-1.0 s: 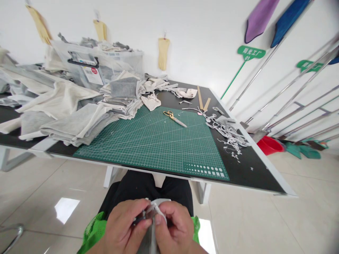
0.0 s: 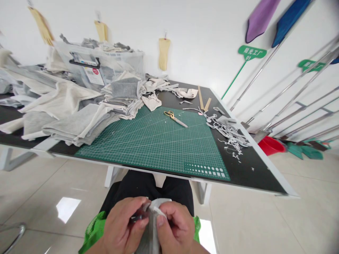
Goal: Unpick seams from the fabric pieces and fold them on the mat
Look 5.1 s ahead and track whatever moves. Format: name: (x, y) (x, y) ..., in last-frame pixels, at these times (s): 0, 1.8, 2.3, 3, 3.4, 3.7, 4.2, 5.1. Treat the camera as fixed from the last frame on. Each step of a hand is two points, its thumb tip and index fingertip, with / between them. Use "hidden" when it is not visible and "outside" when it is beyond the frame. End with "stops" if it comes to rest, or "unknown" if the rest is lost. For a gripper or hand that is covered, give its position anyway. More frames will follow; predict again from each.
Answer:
grey fabric piece with curled white edges: (150, 233) (147, 237) (147, 237) (146, 239) (147, 240) (146, 241) (146, 242) (152, 224)
blue thread snips: (139, 214) (137, 220) (142, 213) (142, 216) (139, 219) (141, 218) (139, 219) (139, 174)
left hand: (142, 218)/(145, 202) (138, 216)/(140, 212) (139, 213)/(140, 210) (138, 213)/(140, 212) (139, 221)/(139, 211) (138, 218)/(140, 212) (138, 220)/(138, 214) (143, 178)/(145, 166)
right hand: (160, 218)/(158, 217) (158, 217)/(158, 224) (158, 217)/(157, 228) (155, 221)/(157, 232) (154, 221)/(154, 230) (154, 219)/(154, 230) (154, 221)/(154, 229) (171, 208)/(164, 210)

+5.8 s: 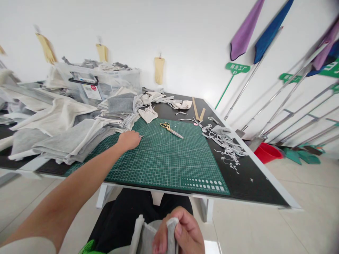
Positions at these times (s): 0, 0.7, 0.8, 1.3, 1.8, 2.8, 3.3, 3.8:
grey fabric piece with curled white edges: (149, 238) (163, 247) (164, 250) (166, 252) (166, 234) (168, 225) (173, 205) (164, 226)
blue thread snips: (134, 158) (136, 141) stops
left hand: (141, 138)/(137, 138) (157, 211)/(152, 207) (154, 219)/(149, 213) (151, 224)/(156, 219) (124, 218)/(123, 201) (131, 232)/(127, 191) (130, 190)/(132, 182) (96, 189)/(87, 195)
right hand: (180, 226)/(171, 229) (197, 217)/(190, 220) (201, 223)/(193, 225) (207, 228)/(200, 226) (220, 213)/(222, 211) (211, 190)/(205, 177) (239, 177)/(227, 170) (248, 191)/(241, 186)

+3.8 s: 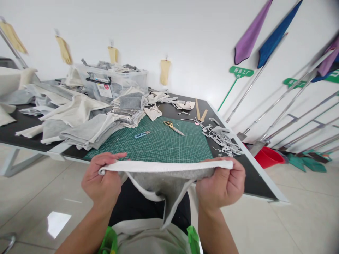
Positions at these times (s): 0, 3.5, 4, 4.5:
grey fabric piece with curled white edges: (166, 183) (156, 207) (171, 202) (178, 216)
left hand: (118, 162)/(112, 164) (152, 195)/(147, 208) (161, 205)/(151, 217) (159, 230)/(163, 233)
right hand: (226, 162)/(222, 161) (158, 221)/(164, 203) (184, 192)/(181, 196) (208, 192)/(197, 201)

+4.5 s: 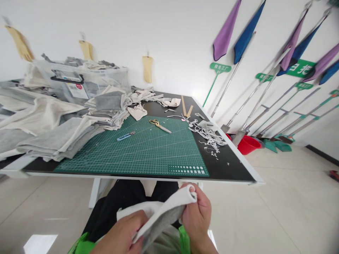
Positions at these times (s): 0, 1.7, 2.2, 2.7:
grey fabric piece with curled white edges: (162, 217) hidden hidden (148, 216)

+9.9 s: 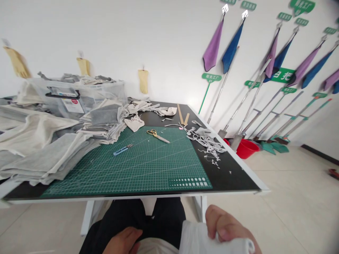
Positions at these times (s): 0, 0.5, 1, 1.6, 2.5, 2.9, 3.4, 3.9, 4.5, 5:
grey fabric piece with curled white edges: (204, 241) (178, 196) (158, 184) (160, 217) (161, 236) (157, 241) (153, 247) (153, 249) (153, 253) outside
left hand: (136, 242)/(146, 233) (142, 248)/(126, 182) (146, 187)/(139, 177) (142, 197)/(143, 198) (154, 220)/(156, 206) (147, 212)/(150, 201) (147, 214)/(149, 225) (148, 211)/(145, 233) (149, 214)/(146, 237) (149, 220)/(149, 230)
right hand: (251, 246)/(228, 235) (170, 137)/(178, 153) (171, 129)/(175, 143) (183, 188)/(184, 175) (166, 208)/(171, 222) (161, 213)/(169, 226) (157, 217)/(155, 221) (157, 218)/(154, 226) (156, 223)/(155, 230) (155, 224)/(157, 235)

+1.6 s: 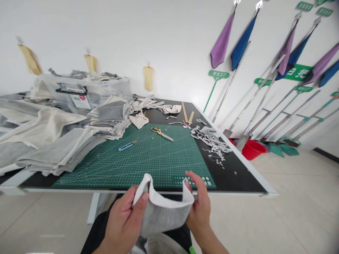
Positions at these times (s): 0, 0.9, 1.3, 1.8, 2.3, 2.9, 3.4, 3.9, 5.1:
grey fabric piece with curled white edges: (163, 213) (164, 232) (160, 237) (157, 241) (157, 243) (156, 247) (156, 250) (149, 249) (185, 138)
left hand: (147, 193)/(147, 194) (158, 216)/(160, 202) (151, 207)/(155, 198) (151, 210)/(153, 220) (152, 207)/(148, 228) (153, 209)/(149, 231) (153, 216)/(152, 225) (135, 200)/(138, 207) (161, 126)/(157, 121)
right hand: (187, 186)/(188, 173) (169, 205)/(175, 219) (165, 210)/(173, 223) (161, 213)/(159, 217) (161, 214)/(158, 222) (160, 219)/(158, 226) (158, 220)/(160, 230) outside (220, 90)/(204, 107)

